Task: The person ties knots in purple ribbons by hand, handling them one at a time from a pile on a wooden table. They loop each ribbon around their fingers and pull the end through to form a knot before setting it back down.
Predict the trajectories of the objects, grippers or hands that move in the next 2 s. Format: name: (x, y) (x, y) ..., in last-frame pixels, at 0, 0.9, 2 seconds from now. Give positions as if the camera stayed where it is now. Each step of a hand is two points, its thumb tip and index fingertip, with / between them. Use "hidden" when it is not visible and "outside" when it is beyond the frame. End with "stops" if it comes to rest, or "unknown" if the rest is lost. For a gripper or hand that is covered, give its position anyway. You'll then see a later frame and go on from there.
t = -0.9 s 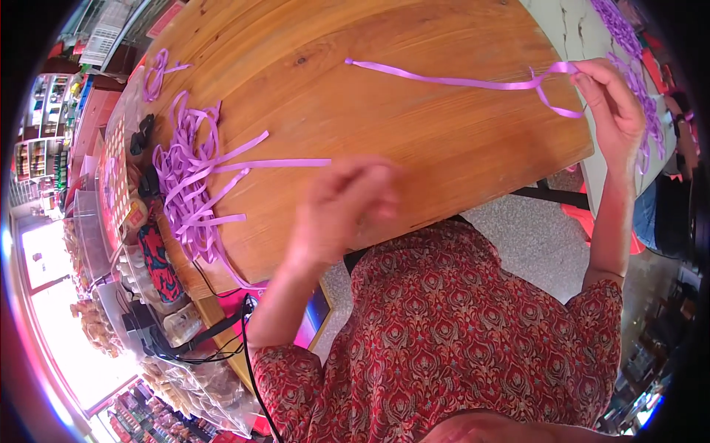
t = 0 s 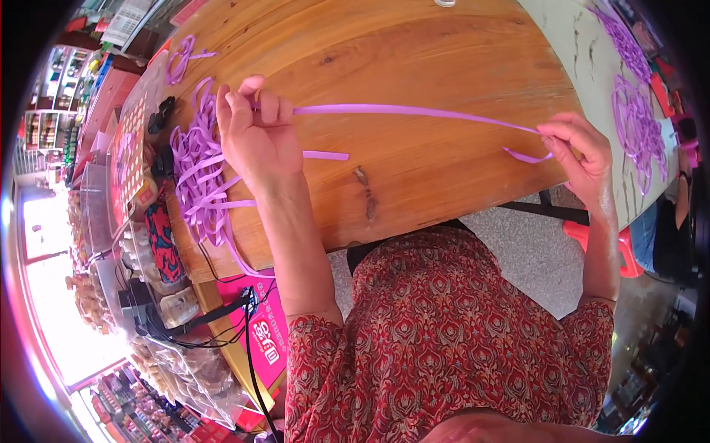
purple satin ribbon: (427, 112) (406, 131) (423, 200)
left hand: (231, 91)/(228, 76) (215, 117)/(210, 90) (378, 147)/(379, 105)
right hand: (552, 139)/(545, 127) (594, 122)/(590, 109) (417, 148)/(407, 132)

